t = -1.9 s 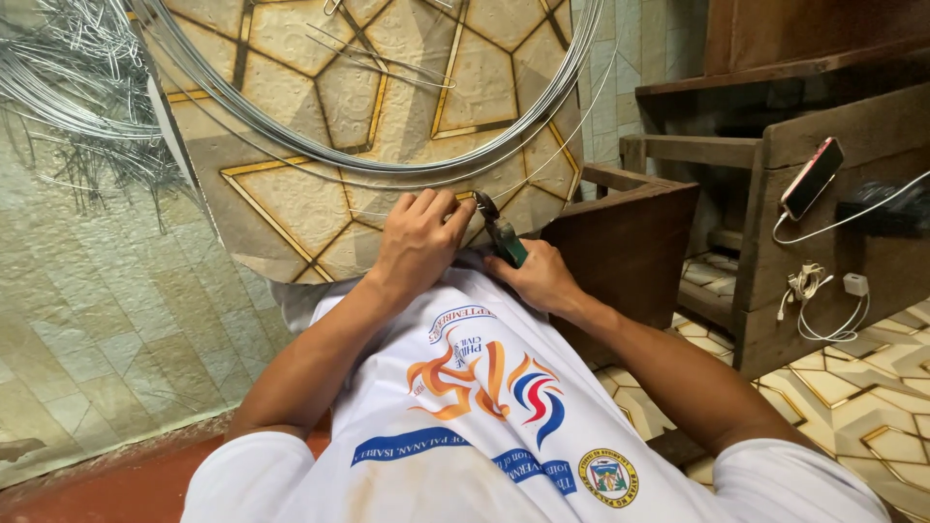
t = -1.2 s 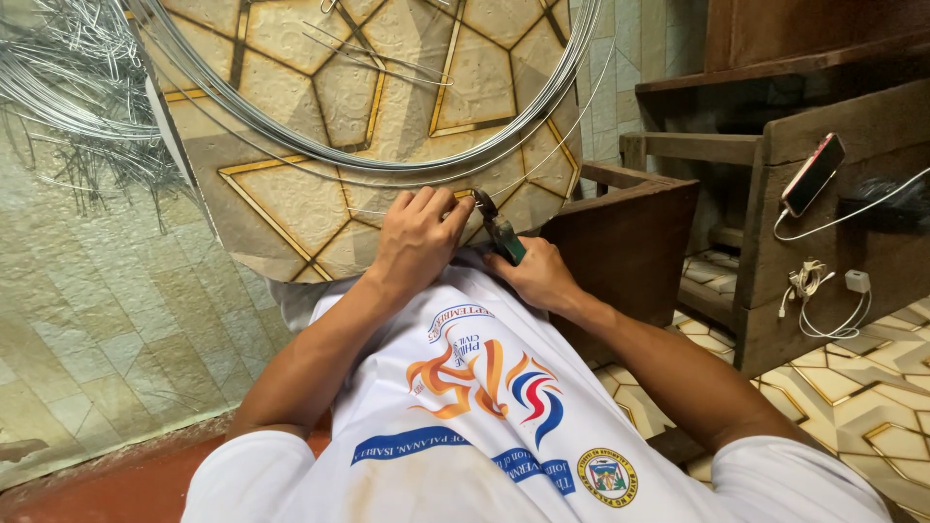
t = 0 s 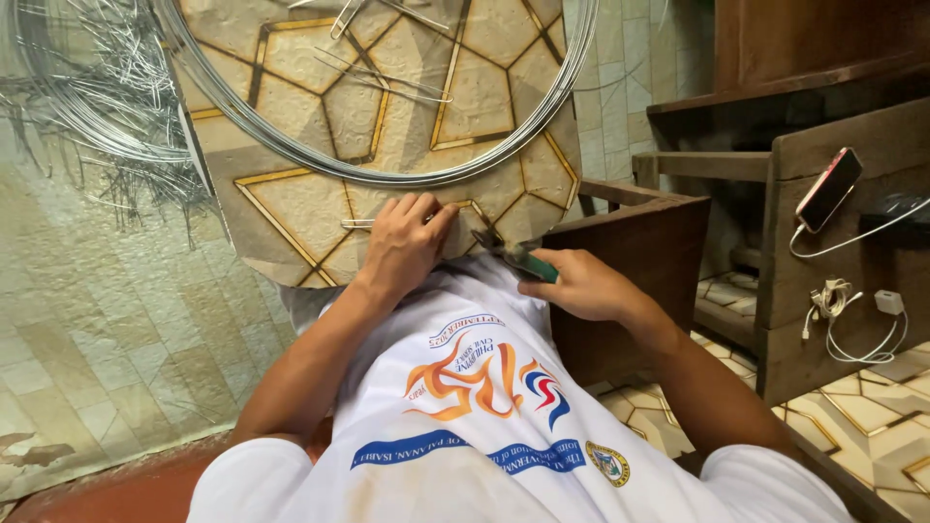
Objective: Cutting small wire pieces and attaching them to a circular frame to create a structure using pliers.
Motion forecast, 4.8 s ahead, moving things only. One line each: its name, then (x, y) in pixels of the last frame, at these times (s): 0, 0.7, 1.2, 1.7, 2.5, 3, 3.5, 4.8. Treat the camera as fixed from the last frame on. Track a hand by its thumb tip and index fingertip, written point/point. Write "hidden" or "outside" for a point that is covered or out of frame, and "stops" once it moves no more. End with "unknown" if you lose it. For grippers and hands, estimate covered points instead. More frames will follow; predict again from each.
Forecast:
green-handled cutting pliers: (519, 259) (463, 54) (462, 71) (439, 71) stops
large coil of silver wire: (400, 180) (400, 180) (400, 180) (400, 180) (433, 176) (462, 164) (471, 165) (419, 206)
bunch of short wire pieces: (363, 224) (421, 190) (409, 160) (438, 7) (394, 116) (387, 164) (385, 166) (279, 59)
left hand: (449, 217)/(452, 213) (428, 198)/(435, 191) (420, 163)/(421, 156) (455, 6)/outside (441, 126)/(434, 119) (453, 181)/(459, 174) (452, 179)/(456, 176) (274, 60)/(291, 28)
right hand: (521, 288)/(521, 272) (468, 93)/(490, 42) (479, 119)/(500, 68) (563, 147)/(578, 134) (541, 99)/(545, 72) (513, 113)/(534, 75) (510, 92)/(508, 47) (428, 190)/(440, 170)

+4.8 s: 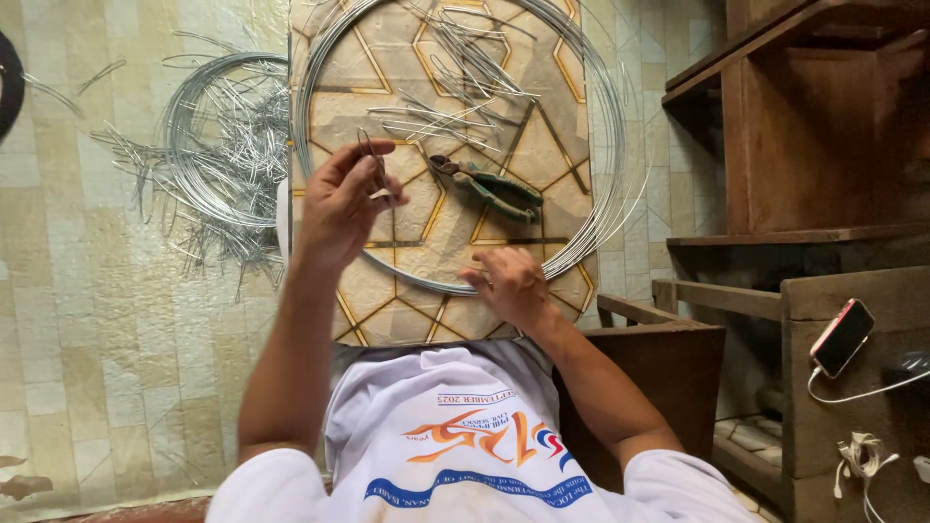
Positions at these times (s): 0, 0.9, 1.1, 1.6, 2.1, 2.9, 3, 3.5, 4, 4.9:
bunch of short wire pieces: (375, 164) (407, 190) (407, 192) (415, 197) (424, 198) (417, 196) (416, 196) (426, 200) (428, 204) (431, 207)
left hand: (372, 164)/(388, 146) (411, 184)/(413, 177) (412, 186)/(414, 178) (424, 190)/(427, 181) (430, 197)/(434, 187) (417, 188)/(424, 182) (413, 186)/(423, 179) (422, 197)/(430, 185) (428, 205)/(436, 194) (430, 208)/(438, 199)
right hand: (462, 274)/(474, 260) (466, 259)/(474, 239) (465, 261)/(472, 239) (466, 259)/(468, 242) (479, 255)/(479, 252) (472, 259)/(491, 239) (468, 270)/(492, 240) (478, 239)/(472, 231) (475, 232)/(468, 225) (474, 232)/(466, 225)

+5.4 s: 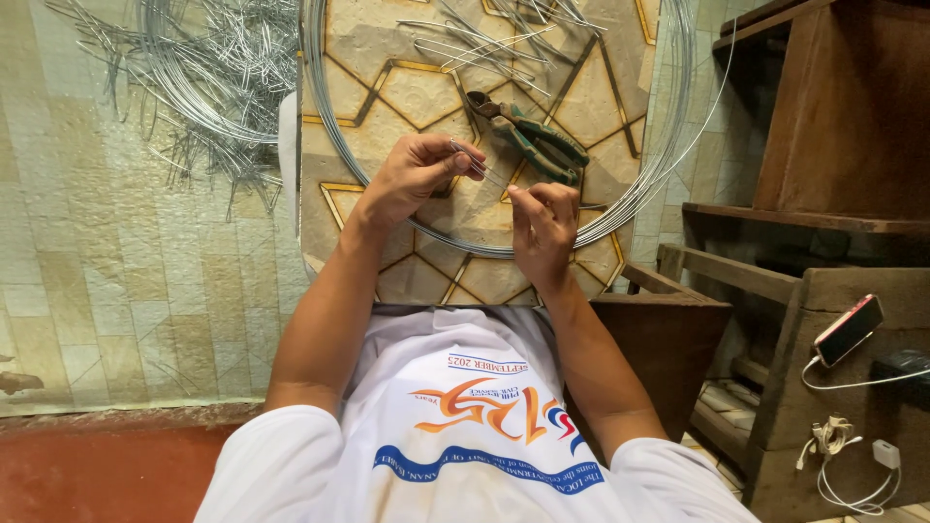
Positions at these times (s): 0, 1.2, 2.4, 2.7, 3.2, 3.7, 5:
bunch of short wire pieces: (468, 158) (472, 160) (459, 176) stops
left hand: (469, 160)/(480, 151) (460, 143)/(472, 144) (497, 212)/(496, 194) (493, 201)/(493, 188) (490, 195)/(488, 179) (487, 195)/(485, 180) (499, 202)/(502, 191)
right hand: (517, 194)/(508, 186) (512, 196)/(510, 187) (507, 201)/(500, 197) (505, 200)/(500, 195) (521, 214)/(523, 189) (519, 206)/(518, 204) (524, 207)/(519, 203)

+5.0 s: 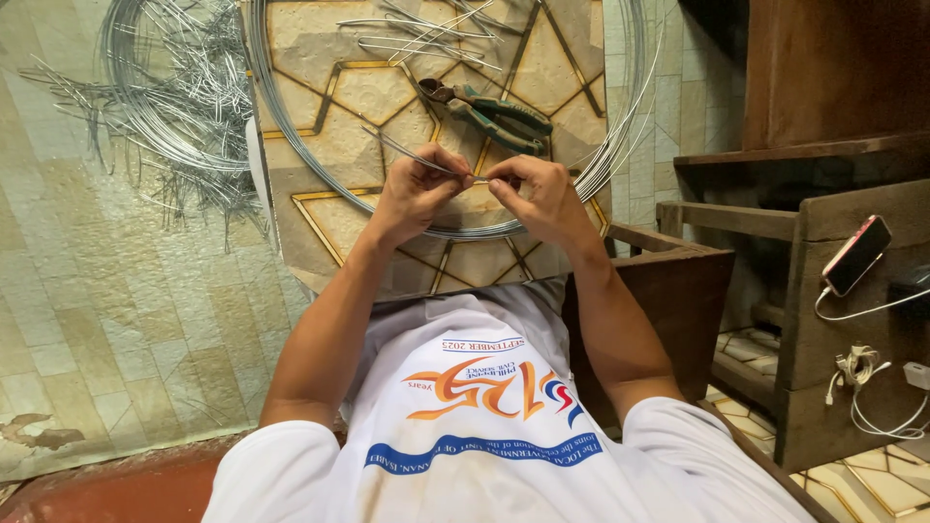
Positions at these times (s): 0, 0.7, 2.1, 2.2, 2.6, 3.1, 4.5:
bunch of short wire pieces: (421, 160) (426, 164) (397, 125) (405, 124) (456, 152) (432, 148) (432, 148)
left hand: (468, 184)/(468, 172) (471, 186)/(469, 176) (394, 149)/(417, 130) (407, 144)/(420, 142) (433, 176)/(454, 159) (484, 190)/(491, 186) (493, 210)/(483, 203)
right hand: (490, 184)/(485, 181) (488, 183)/(483, 183) (487, 181)/(482, 183) (490, 184)/(486, 184) (489, 183)/(485, 182) (498, 187)/(502, 168) (476, 198)/(523, 184)

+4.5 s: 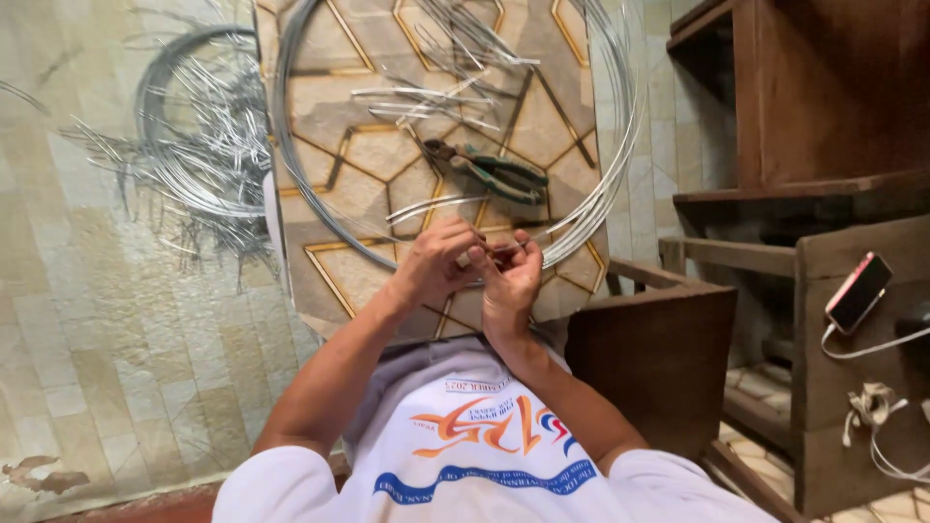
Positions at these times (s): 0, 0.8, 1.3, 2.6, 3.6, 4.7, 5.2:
left hand: (488, 264)/(479, 257) (485, 263)/(474, 258) (489, 260)/(478, 253) (581, 207)/(570, 207) (574, 216)/(574, 212) (577, 230)/(571, 233) (544, 240)/(545, 238)
right hand: (473, 250)/(518, 235) (491, 246)/(513, 239) (497, 244)/(512, 240) (525, 259)/(519, 268) (502, 250)/(506, 257) (482, 273)/(486, 288) (610, 227)/(590, 244)

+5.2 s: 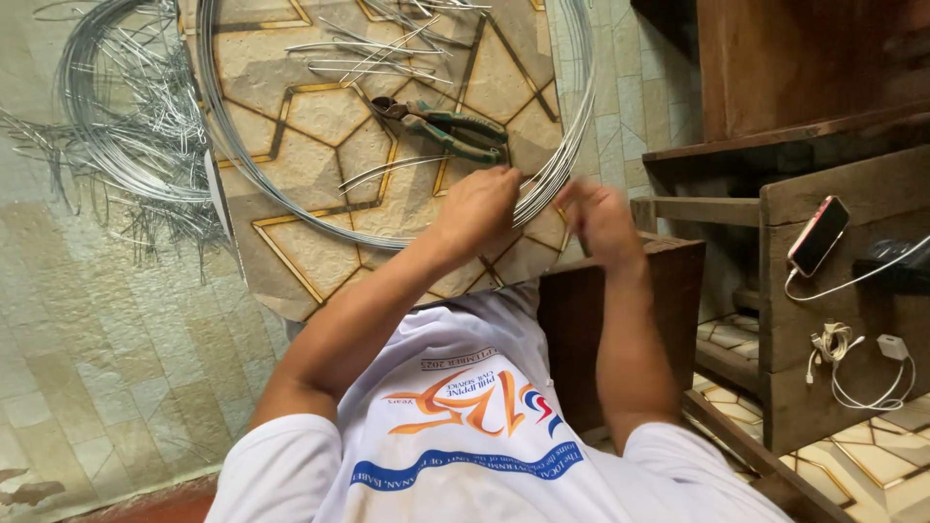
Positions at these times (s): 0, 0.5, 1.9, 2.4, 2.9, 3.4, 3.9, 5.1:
green-handled cutting pliers: (440, 129) (440, 129) (440, 129) (440, 129) (440, 129) (440, 129) (433, 131) (502, 234)
large coil of silver wire: (404, 244) (413, 253) (430, 266) stops
single short wire piece: hidden hidden (352, 214) (392, 210) (388, 212) (391, 214) (387, 220) (388, 202)
left hand: (507, 197)/(509, 196) (500, 236)/(493, 222) (406, 230)/(400, 220) (433, 212)/(427, 215) (432, 209)/(436, 208) (434, 206)/(425, 209) (435, 213)/(425, 217) (428, 205)/(421, 208)
right hand: (574, 180)/(555, 200) (607, 45)/(579, 66) (493, 159)/(502, 152) (442, 213)/(449, 194) (443, 213)/(445, 206) (452, 208)/(460, 204) (448, 161)/(439, 155) (508, 281)/(484, 257)

